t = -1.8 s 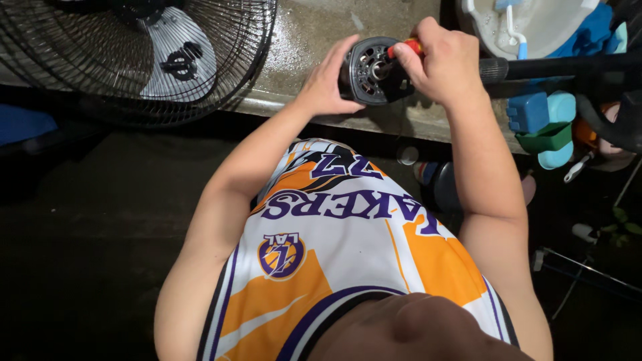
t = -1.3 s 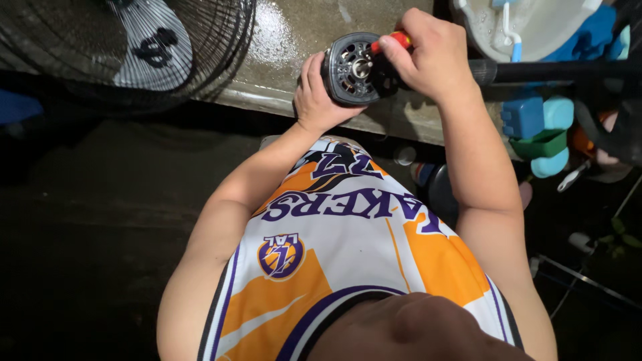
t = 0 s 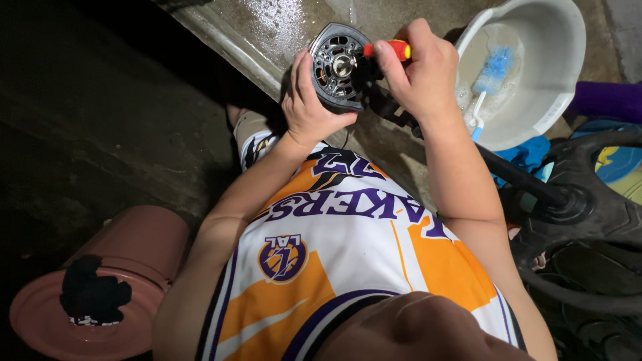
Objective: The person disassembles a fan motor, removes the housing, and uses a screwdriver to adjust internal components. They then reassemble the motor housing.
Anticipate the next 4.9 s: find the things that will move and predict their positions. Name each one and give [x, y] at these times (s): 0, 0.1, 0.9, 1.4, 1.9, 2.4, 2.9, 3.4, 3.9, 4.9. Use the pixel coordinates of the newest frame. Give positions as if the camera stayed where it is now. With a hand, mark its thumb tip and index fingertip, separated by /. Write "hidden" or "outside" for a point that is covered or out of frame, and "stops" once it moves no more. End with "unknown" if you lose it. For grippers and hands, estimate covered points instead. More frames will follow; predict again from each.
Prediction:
red and yellow screwdriver: [386, 50] [388, 49] [376, 46] [376, 40] [382, 40] [381, 39] [385, 34] [389, 33] [384, 34] [374, 52]
fan motor on black stand: [342, 68] [344, 68] [352, 65] [354, 62] [356, 63] [358, 61] [355, 60] [355, 62] [350, 63] [348, 72]
left hand: [353, 110]/[304, 56] [355, 112]/[307, 55] [359, 110]/[316, 54] [362, 108]/[318, 50] [363, 107]/[319, 50] [364, 108]/[322, 48] [362, 106]/[320, 47] [361, 107]/[320, 48] [359, 105]/[316, 49] [337, 111]/[312, 51]
right hand: [381, 47]/[401, 45] [381, 46]/[401, 42] [383, 55]/[391, 34] [391, 46]/[403, 30] [392, 35]/[418, 22] [390, 46]/[407, 30] [388, 48]/[406, 26] [388, 36]/[416, 22] [376, 39]/[400, 28] [385, 50]/[398, 50]

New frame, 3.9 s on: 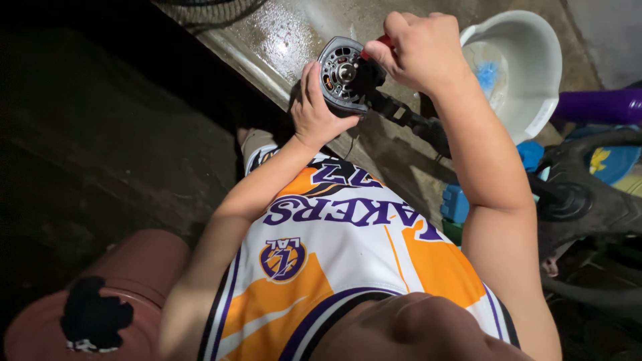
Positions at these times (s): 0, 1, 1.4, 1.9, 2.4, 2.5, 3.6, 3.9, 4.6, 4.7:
red and yellow screwdriver: [377, 46] [369, 63] [384, 74] [372, 86] [368, 83] [362, 82] [358, 88] [357, 88] [359, 87] [365, 83]
fan motor on black stand: [346, 74] [344, 83] [356, 95] [351, 98] [346, 98] stops
left hand: [357, 113]/[314, 63] [336, 121]/[310, 66] [330, 126]/[332, 49] [331, 124]/[345, 62] [324, 124]/[340, 54] [322, 125]/[338, 53] [319, 123]/[334, 71] stops
right hand: [370, 51]/[392, 40] [379, 61]/[391, 60] [391, 71]/[404, 71] [384, 84]/[393, 83] [375, 80]/[387, 77] [373, 83]/[382, 79] [365, 85]/[378, 81] [367, 87]/[376, 83] [365, 83]/[384, 86] [364, 86]/[383, 84]

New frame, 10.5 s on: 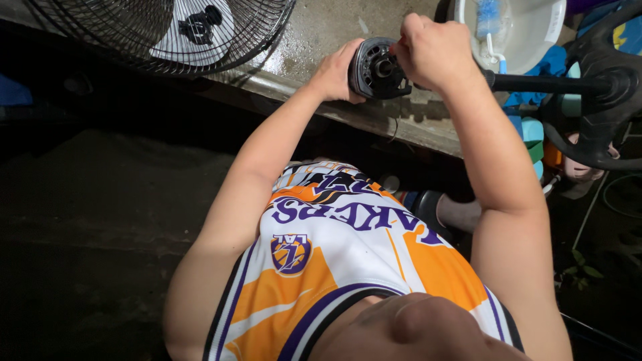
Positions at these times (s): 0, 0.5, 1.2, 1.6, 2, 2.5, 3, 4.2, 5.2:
red and yellow screwdriver: [390, 53] hidden hidden hidden hidden hidden hidden [354, 26] [326, 67]
fan motor on black stand: [381, 69] [384, 72] [400, 60] [438, 34] [417, 33] [353, 39] [344, 40] [321, 24] [309, 8]
left hand: [362, 99]/[365, 39] [364, 100]/[368, 40] [378, 91]/[385, 29] [395, 76]/[409, 5] [375, 76]/[387, 6] [339, 80]/[342, 16] [334, 81]/[335, 20] [301, 75]/[289, 12] [272, 68]/[271, 44]
right hand: [396, 46]/[413, 39] [394, 47]/[415, 42] [419, 48]/[417, 37] [463, 21]/[453, 10] [423, 22]/[435, 11] [366, 34]/[374, 26] [358, 36]/[368, 33] [350, 28]/[358, 19] [320, 77]/[333, 62]

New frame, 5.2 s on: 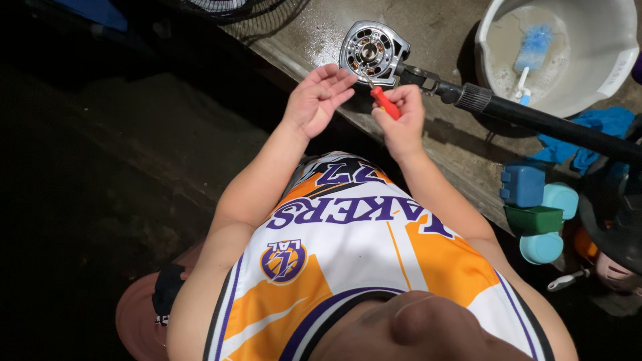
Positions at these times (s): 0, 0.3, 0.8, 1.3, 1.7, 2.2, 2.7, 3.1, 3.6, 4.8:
red and yellow screwdriver: [383, 101] [349, 116] [344, 111] [375, 112] [382, 111] [391, 93] [383, 99] [377, 103] [379, 100] [407, 86]
small metal screw: [369, 82] [330, 105] [326, 100] [363, 102] [369, 102] [364, 92] [359, 82] [357, 83] [355, 82] hidden
left hand: [330, 92]/[334, 69] [337, 100]/[341, 81] [339, 95]/[347, 86] [359, 103]/[364, 104] [369, 106]/[372, 110] [364, 83]/[366, 85] [353, 74]/[355, 67] [350, 82]/[354, 73] [348, 82]/[353, 77] [383, 73]/[390, 64]
right hand: [374, 110]/[391, 98] [343, 118]/[350, 110] [341, 117]/[346, 110] [367, 115]/[373, 108] [374, 113]/[379, 107] [388, 101]/[389, 95] [381, 105]/[382, 96] [375, 107]/[377, 99] [377, 106]/[383, 94] [403, 92]/[414, 79]

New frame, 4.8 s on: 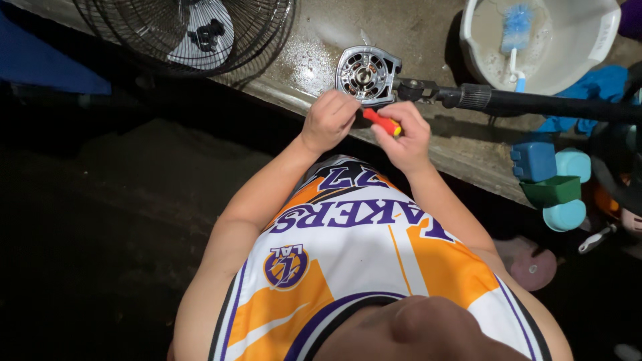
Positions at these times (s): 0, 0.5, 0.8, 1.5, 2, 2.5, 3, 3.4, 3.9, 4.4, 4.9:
red and yellow screwdriver: [378, 120] [380, 129] [380, 132] [378, 120] [383, 117] [386, 114] [388, 112] [385, 113] [382, 109] [370, 97] hidden
fan motor on black stand: [366, 76] [366, 76] [366, 76] [366, 76] [366, 76] [377, 81] stops
left hand: [353, 111]/[357, 104] [357, 113]/[359, 105] [356, 109]/[359, 100] [363, 104]/[362, 96] [362, 110]/[354, 86] [361, 107]/[340, 50] [360, 101]/[338, 49] [361, 104]/[337, 49] [361, 98]/[340, 50] stops
right hand: [376, 126]/[383, 114] [373, 139]/[386, 122] [372, 141]/[392, 128] [368, 128]/[387, 115] [371, 123]/[390, 113] [378, 119]/[394, 111] [382, 115]/[397, 109] [379, 114]/[394, 110] [377, 109]/[390, 104] [370, 105]/[367, 88] [364, 96]/[379, 86]

